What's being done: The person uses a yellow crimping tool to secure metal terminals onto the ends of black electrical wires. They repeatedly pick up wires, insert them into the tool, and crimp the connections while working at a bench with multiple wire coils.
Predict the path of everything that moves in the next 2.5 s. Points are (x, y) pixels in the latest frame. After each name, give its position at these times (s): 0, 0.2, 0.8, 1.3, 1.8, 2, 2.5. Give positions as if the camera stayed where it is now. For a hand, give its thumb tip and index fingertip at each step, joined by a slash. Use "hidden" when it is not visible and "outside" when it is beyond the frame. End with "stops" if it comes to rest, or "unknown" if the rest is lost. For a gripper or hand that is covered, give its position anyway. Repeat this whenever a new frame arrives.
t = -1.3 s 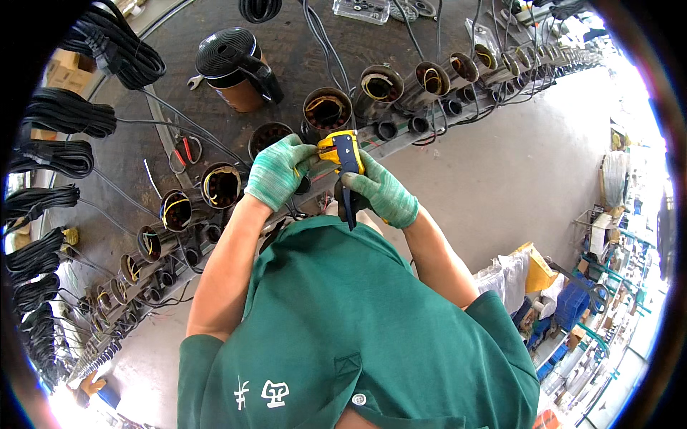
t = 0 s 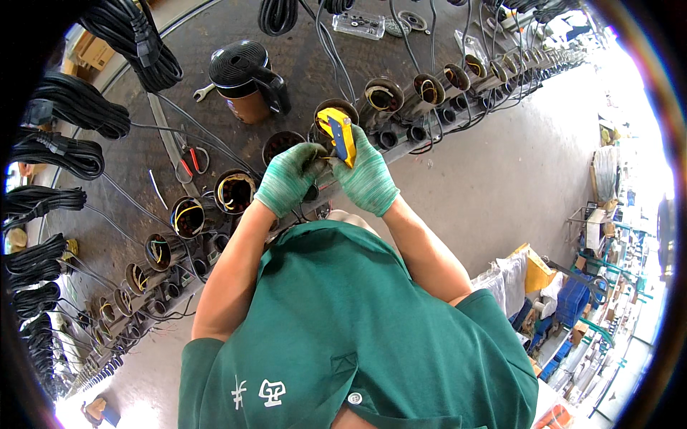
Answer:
yellow and blue crimping tool: (341, 138) (355, 135) (347, 156) (363, 158) (351, 147) (347, 146) (342, 161)
thin electrical wire with yellow end: (323, 159) (319, 149) (318, 149) (317, 148) (309, 155) stops
left hand: (320, 164)/(322, 148) (316, 157)/(318, 150) (313, 155)/(314, 149) (313, 154)/(313, 148) (304, 160)/(307, 151) stops
right hand: (333, 161)/(340, 124) (342, 155)/(346, 130) (339, 172)/(330, 162) (360, 167)/(348, 158) (337, 170)/(337, 147) (335, 172)/(330, 151) (342, 179)/(330, 176)

